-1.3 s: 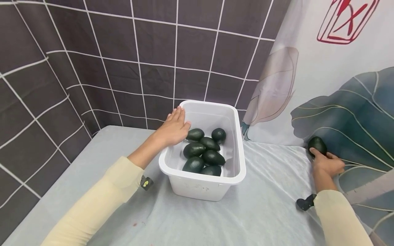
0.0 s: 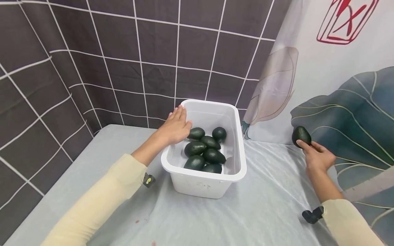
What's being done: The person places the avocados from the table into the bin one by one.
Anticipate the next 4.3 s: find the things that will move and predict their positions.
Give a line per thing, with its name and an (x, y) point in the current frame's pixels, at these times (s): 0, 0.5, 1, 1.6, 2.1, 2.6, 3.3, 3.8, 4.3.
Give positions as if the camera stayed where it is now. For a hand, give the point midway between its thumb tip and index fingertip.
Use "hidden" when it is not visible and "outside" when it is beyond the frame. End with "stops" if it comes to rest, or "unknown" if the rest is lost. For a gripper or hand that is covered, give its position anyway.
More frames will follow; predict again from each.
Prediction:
dark green avocado: (301, 136) (295, 131) (285, 123) (275, 116) (268, 115) (264, 113) (261, 107) (254, 102) (246, 100)
right hand: (309, 140) (303, 134) (293, 127) (284, 120) (277, 119) (273, 117) (269, 111) (261, 106) (254, 104)

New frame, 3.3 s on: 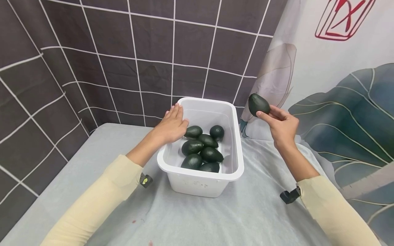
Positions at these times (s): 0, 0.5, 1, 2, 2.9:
dark green avocado: (259, 105) (251, 100) (244, 98) (229, 98) (214, 110)
right hand: (267, 109) (259, 103) (252, 102) (237, 100) (227, 102)

